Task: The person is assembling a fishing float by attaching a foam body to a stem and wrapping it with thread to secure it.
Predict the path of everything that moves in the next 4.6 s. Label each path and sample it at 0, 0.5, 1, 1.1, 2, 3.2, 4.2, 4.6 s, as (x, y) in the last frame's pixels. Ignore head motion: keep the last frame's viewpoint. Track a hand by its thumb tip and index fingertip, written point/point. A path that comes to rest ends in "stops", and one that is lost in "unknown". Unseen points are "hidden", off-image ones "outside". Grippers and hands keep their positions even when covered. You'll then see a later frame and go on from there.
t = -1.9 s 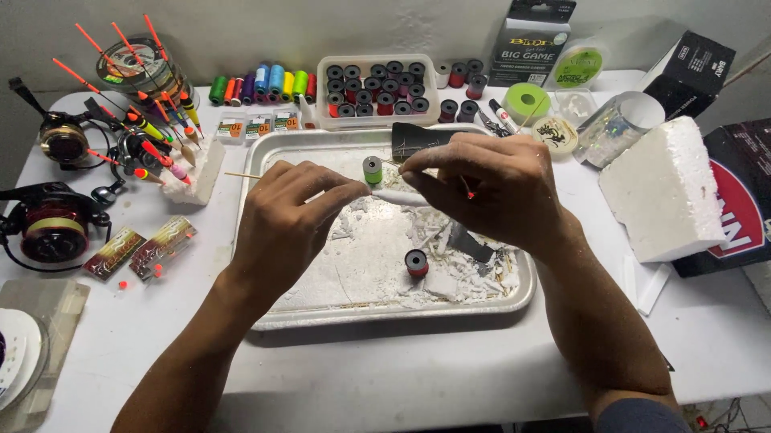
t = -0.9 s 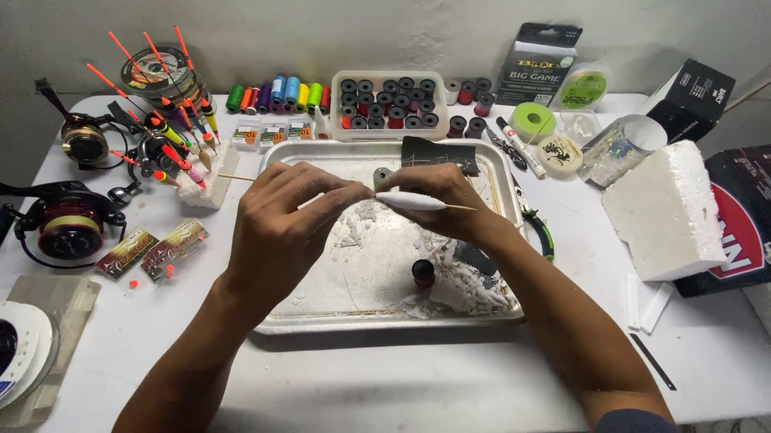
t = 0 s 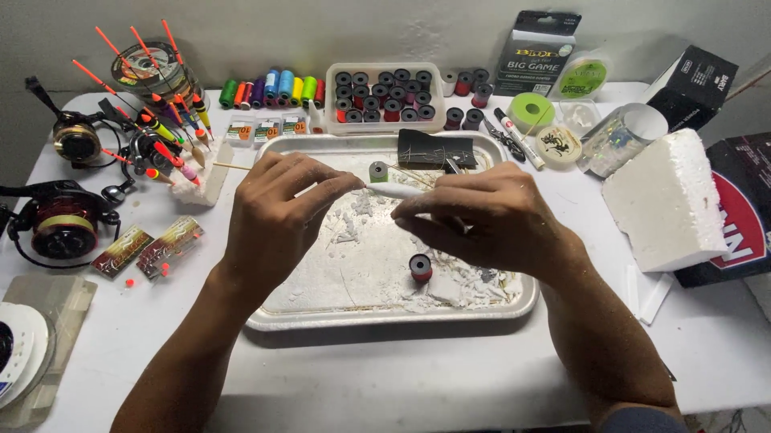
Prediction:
white foam fishing float on a thin wooden stem: (390, 190) (399, 214) (407, 221) (406, 215) (389, 172) (406, 198) (411, 203) (411, 208)
left hand: (339, 179)/(361, 182) (357, 196)/(371, 205) (355, 201)/(375, 206) (358, 201)/(375, 199) (343, 176)/(346, 165) (368, 200)/(371, 188) (368, 202)/(372, 191) (367, 201)/(374, 195)
right hand: (403, 222)/(398, 219) (424, 151)/(419, 151) (399, 157)/(403, 154) (396, 162)/(400, 156) (369, 231)/(367, 229) (415, 172)/(418, 164) (381, 184)/(379, 177) (386, 164)/(389, 159)

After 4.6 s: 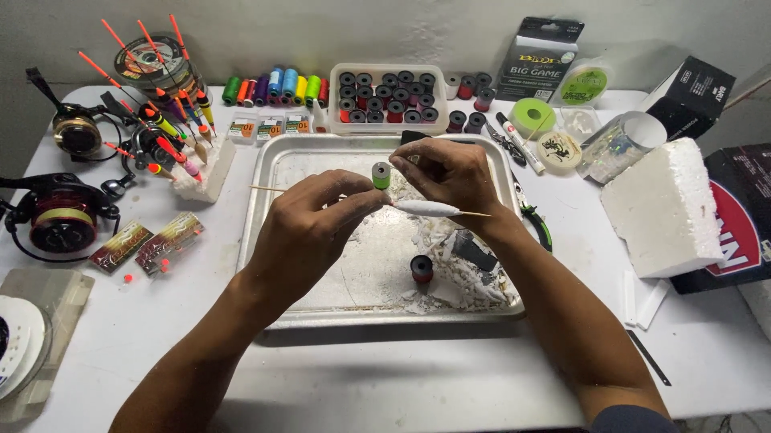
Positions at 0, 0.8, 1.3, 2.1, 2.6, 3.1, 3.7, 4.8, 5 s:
white foam fishing float on a thin wooden stem: (419, 208) (419, 214) (424, 212) (421, 212) (424, 221) (420, 211) (396, 172) (412, 197) (410, 197)
left hand: (375, 200)/(382, 194) (370, 203)/(392, 201) (367, 202)/(393, 206) (369, 203)/(391, 201) (375, 213)/(394, 212) (367, 207)/(386, 205) (350, 174)/(362, 173) (371, 196)/(373, 187) (370, 197)/(372, 185)
right hand: (392, 164)/(395, 160) (396, 159)/(392, 155) (397, 162)/(393, 158) (393, 171)/(389, 169) (399, 158)/(395, 155) (390, 170)/(387, 169) (387, 252)/(381, 256) (387, 127)/(391, 119) (384, 162)/(385, 157)

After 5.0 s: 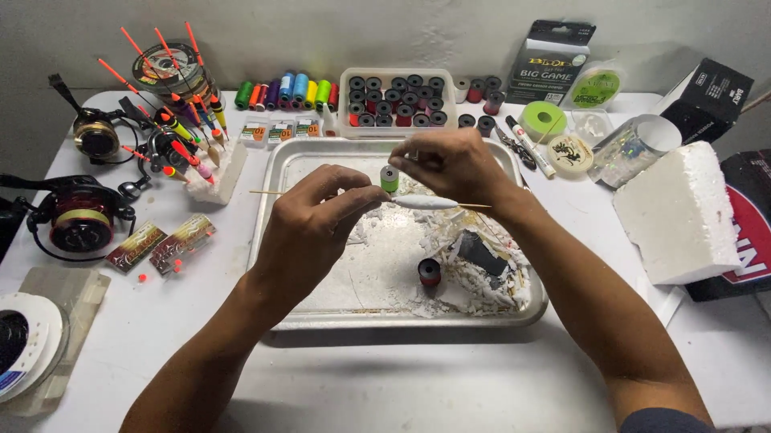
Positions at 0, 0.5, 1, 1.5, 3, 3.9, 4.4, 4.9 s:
left hand: (378, 201)/(380, 189) (374, 197)/(375, 187) (373, 197)/(377, 189) (371, 198)/(375, 191) (370, 200)/(378, 192) (361, 190)/(370, 187) (361, 191)/(375, 191) (355, 190)/(371, 191)
right hand: (392, 166)/(394, 162) (394, 270)/(392, 269) (414, 177)/(416, 165) (400, 143)/(399, 139) (403, 124)/(407, 124) (399, 283)/(387, 279) (416, 156)/(421, 153) (397, 128)/(402, 125)

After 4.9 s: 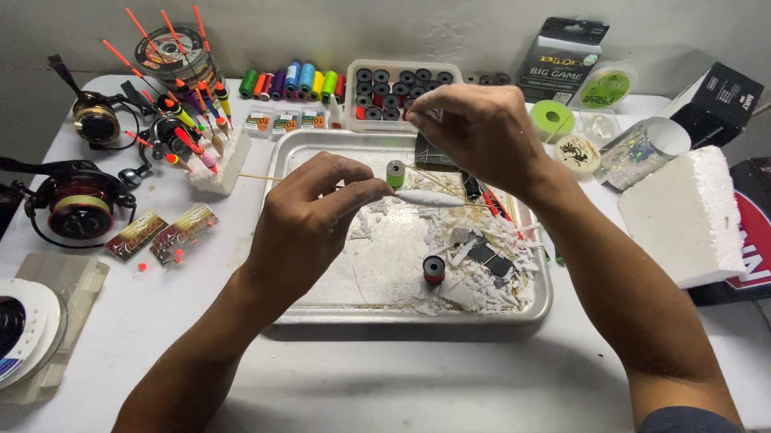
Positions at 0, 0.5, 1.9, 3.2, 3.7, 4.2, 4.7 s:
white foam fishing float on a thin wooden stem: (423, 197) (417, 187) (423, 199) (404, 180) (403, 176) stops
left hand: (367, 185)/(383, 186) (372, 180)/(377, 176) (365, 184)/(382, 187) (342, 160)/(375, 165) stops
right hand: (409, 122)/(415, 119) (390, 245)/(397, 247) (405, 147)/(405, 140) (477, 174)/(480, 170) (484, 227)/(466, 202) (460, 210)/(444, 175) (440, 223)/(425, 202)

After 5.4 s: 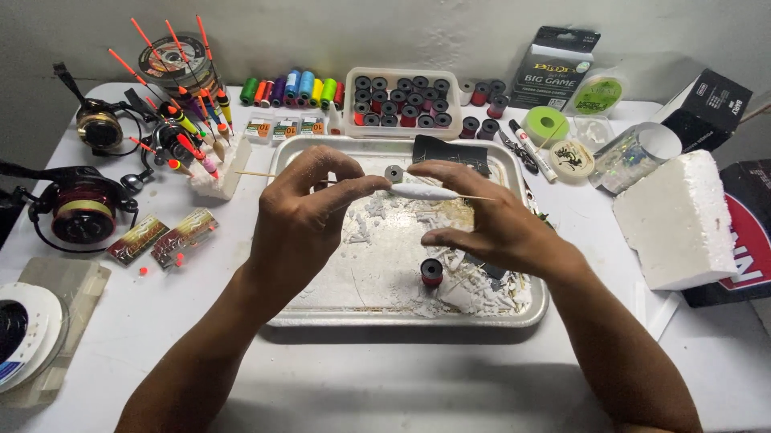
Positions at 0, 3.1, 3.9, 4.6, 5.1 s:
left hand: (354, 178)/(385, 179) (347, 177)/(378, 176) (362, 179)/(390, 173) (385, 189)/(387, 180) (378, 194)/(387, 187)
right hand: (423, 246)/(413, 170) (584, 371)/(577, 350) (408, 212)/(398, 210) (403, 254)/(397, 245) (426, 212)/(423, 197)

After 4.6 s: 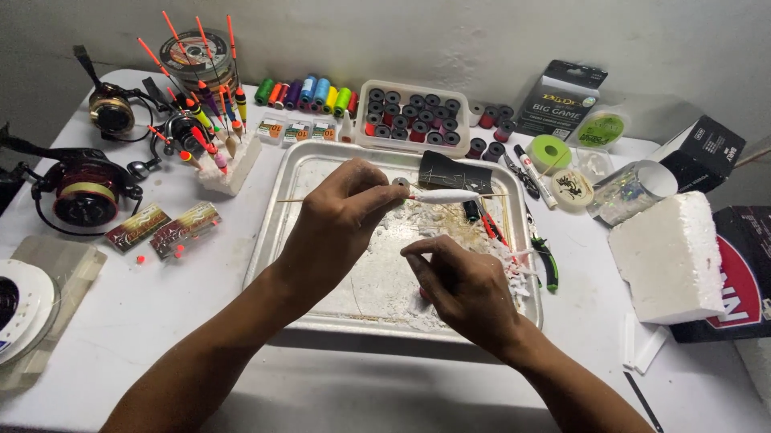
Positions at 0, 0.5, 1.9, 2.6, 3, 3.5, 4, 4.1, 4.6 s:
white foam fishing float on a thin wooden stem: (441, 196) (429, 208) (435, 211) (435, 206) (433, 212) (436, 217) (436, 211) stops
left hand: (401, 199)/(405, 191) (393, 204)/(404, 198) (385, 197)/(396, 199) (388, 197)/(398, 195) (389, 200)/(400, 199) (390, 199)/(399, 201) (387, 195)/(396, 197) stops
right hand: (413, 264)/(407, 255) (443, 225)/(442, 211) (410, 205)/(409, 195) (432, 263)/(432, 255) (449, 180)/(446, 178) (435, 137)/(438, 138) (411, 223)/(405, 213) (405, 241)/(401, 237) (440, 264)/(439, 254)

